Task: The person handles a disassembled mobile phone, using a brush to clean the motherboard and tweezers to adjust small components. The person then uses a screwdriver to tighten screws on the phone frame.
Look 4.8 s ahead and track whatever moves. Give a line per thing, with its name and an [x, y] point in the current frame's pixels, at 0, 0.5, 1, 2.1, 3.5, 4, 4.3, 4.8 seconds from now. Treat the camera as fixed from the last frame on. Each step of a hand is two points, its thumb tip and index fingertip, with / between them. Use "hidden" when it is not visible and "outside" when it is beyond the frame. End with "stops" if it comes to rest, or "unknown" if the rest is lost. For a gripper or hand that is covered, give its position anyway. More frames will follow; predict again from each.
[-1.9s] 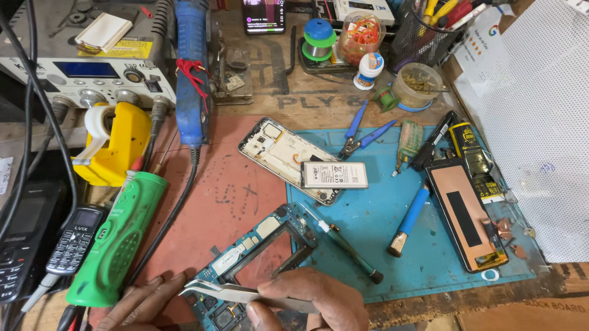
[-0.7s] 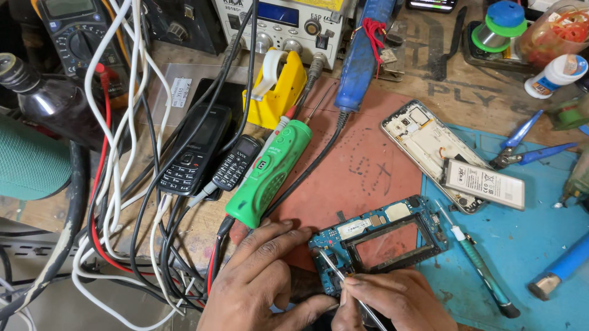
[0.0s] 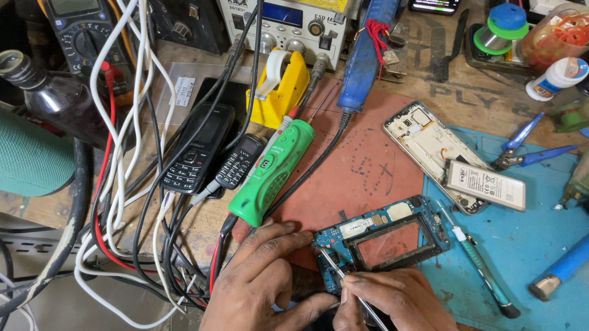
metal tweezers: [354, 292] [370, 287] [376, 276] [378, 289] [378, 287] [369, 289] [370, 287] [357, 290]
left hand: [329, 305]/[273, 297] [331, 304]/[278, 294] [355, 318]/[331, 270] [334, 273]/[332, 275] [329, 277]/[331, 275] [331, 279]/[336, 277] [331, 279]/[336, 275] [328, 278]/[328, 276]
right hand: [344, 302]/[358, 279] [361, 286]/[374, 267] [363, 277]/[370, 262] [351, 296]/[363, 265] [357, 274]/[362, 254] [350, 287]/[359, 260] [353, 287]/[364, 258] [345, 279]/[355, 246]

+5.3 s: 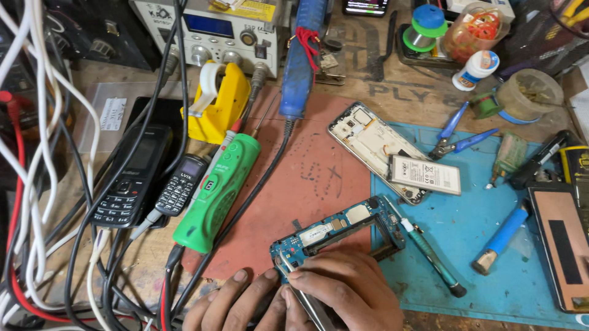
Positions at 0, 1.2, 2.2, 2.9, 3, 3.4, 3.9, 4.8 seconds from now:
metal tweezers: [306, 298] [329, 293] [334, 290] [333, 292] [333, 293] [338, 288] [337, 289] [338, 295]
left hand: [282, 296]/[279, 291] [290, 295]/[289, 286] [294, 287]/[291, 284] [297, 289]/[292, 283] [297, 289]/[292, 284] [294, 290]/[292, 283] [297, 289]/[295, 283] [294, 289]/[296, 281]
right hand: [293, 294]/[300, 278] [315, 290]/[319, 274] [317, 287]/[323, 265] [314, 287]/[321, 271] [315, 287]/[322, 269] [321, 282]/[325, 261] [328, 284]/[327, 260] [321, 300]/[327, 269]

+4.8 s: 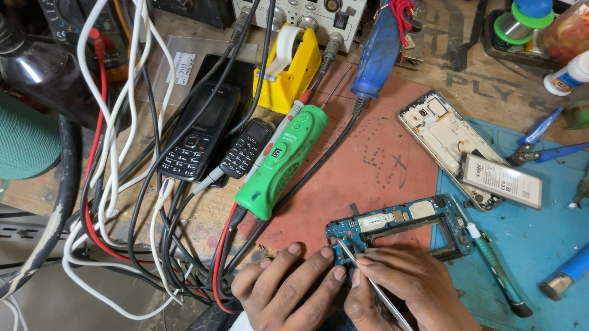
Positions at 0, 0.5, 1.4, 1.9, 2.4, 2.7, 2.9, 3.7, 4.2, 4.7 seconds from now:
right hand: [357, 291]/[369, 261] [357, 280]/[367, 263] [358, 280]/[370, 255] [361, 275]/[370, 256] [361, 273]/[370, 256] [358, 278]/[367, 254] [362, 284]/[371, 257] [366, 280]/[373, 256] [365, 272]/[371, 254] [370, 278]/[377, 256]

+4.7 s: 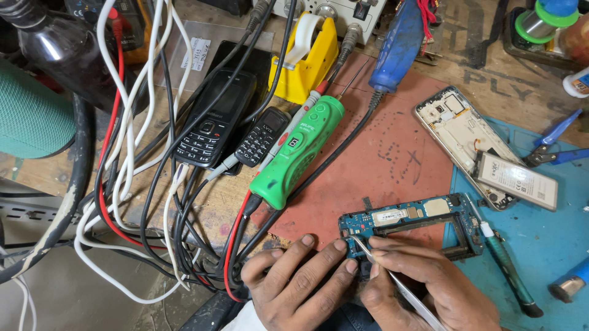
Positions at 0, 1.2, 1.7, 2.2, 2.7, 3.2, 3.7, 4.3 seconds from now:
metal tweezers: [398, 282] [393, 286] [430, 279] [544, 242] stops
blue-handled brush: [573, 279] [573, 279] [573, 279] [573, 279] outside outside [417, 263] [360, 282]
right hand: [376, 273]/[385, 251] [369, 283]/[382, 251] [417, 269]/[424, 246] [564, 263]/[588, 261] outside [464, 264]/[478, 234] [386, 260]/[397, 238] [352, 258]/[364, 240]

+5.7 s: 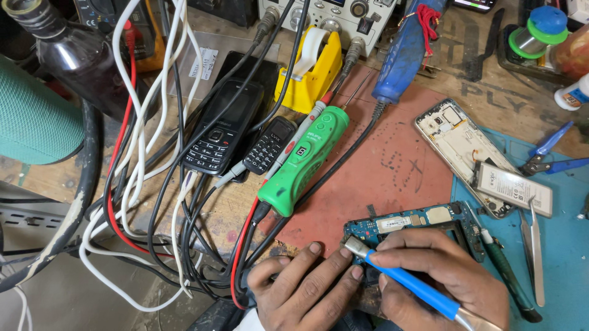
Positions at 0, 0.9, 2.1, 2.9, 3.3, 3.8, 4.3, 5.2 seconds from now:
blue-handled brush: [419, 288] [437, 278] [415, 245] [375, 242] [359, 237] [351, 237] [402, 236] [526, 234]
phone frame with blue motherboard: [414, 235] [417, 240] [410, 231] [400, 227] [393, 224] [379, 225] [355, 227] [412, 242]
right hand: [384, 287]/[385, 256] [430, 268]/[436, 248] [418, 289]/[397, 241] [400, 270]/[391, 235] [397, 271]/[380, 234] [388, 276]/[374, 246] [387, 277]/[384, 257] [494, 206]/[442, 182]

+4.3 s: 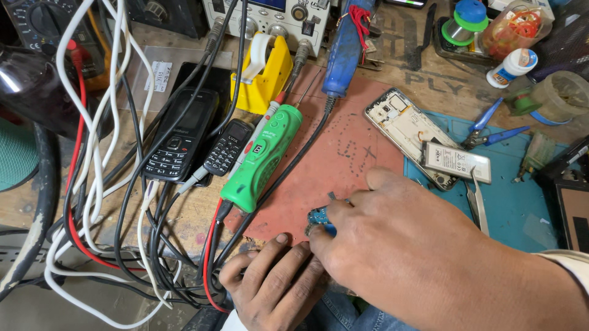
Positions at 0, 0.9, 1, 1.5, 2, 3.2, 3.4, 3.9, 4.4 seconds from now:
blue-handled brush: [358, 217] [459, 199] [476, 237] [432, 265] [383, 261] [521, 242] [540, 239] [531, 245] [511, 223]
phone frame with blue motherboard: [322, 217] [374, 223] [376, 222] [379, 230] [378, 220] [371, 219] [369, 220] [359, 226] [351, 223]
left hand: [327, 263]/[318, 251] [323, 259]/[324, 252] [324, 257]/[326, 255] [325, 264]/[327, 262] [328, 268]/[330, 263] [321, 261]/[330, 257] [323, 261]/[316, 236] [326, 261]/[299, 217] [314, 257]/[298, 220]
right hand: [354, 258]/[350, 240] [433, 179]/[391, 163] [455, 209]/[410, 190] [436, 263]/[414, 244] [360, 265]/[360, 242] [514, 231]/[497, 222] [516, 235]/[507, 223] [495, 249]/[521, 231] [447, 268]/[469, 251]

